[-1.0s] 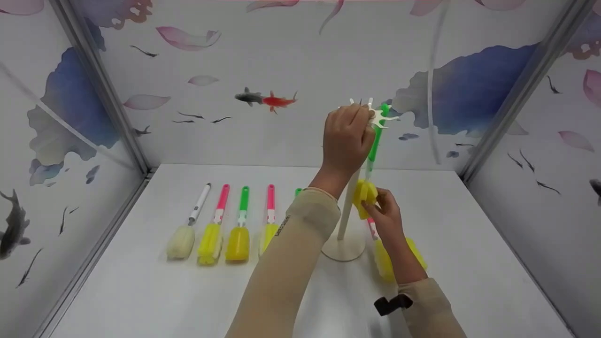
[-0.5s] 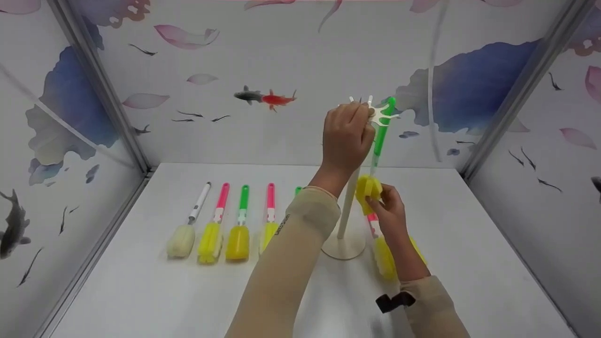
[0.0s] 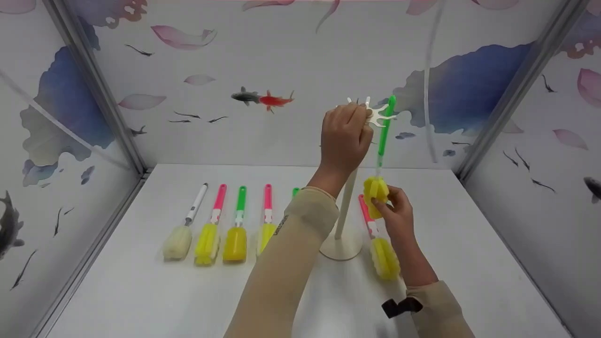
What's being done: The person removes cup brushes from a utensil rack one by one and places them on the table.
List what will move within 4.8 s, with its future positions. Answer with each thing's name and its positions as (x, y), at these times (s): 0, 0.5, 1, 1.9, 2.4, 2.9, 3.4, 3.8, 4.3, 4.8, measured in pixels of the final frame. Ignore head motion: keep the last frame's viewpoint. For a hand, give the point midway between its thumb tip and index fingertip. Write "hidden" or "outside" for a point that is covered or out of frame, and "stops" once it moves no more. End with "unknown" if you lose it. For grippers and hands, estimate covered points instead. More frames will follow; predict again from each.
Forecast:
green-handled cup brush with yellow sponge: (380, 161) (387, 168) (399, 180) (418, 211) (426, 215) (428, 221) (425, 229) (422, 231) stops
right hand: (380, 193) (391, 200) (405, 212) (432, 236) (438, 240) (439, 244) (437, 247) (434, 248) (432, 246) (429, 245)

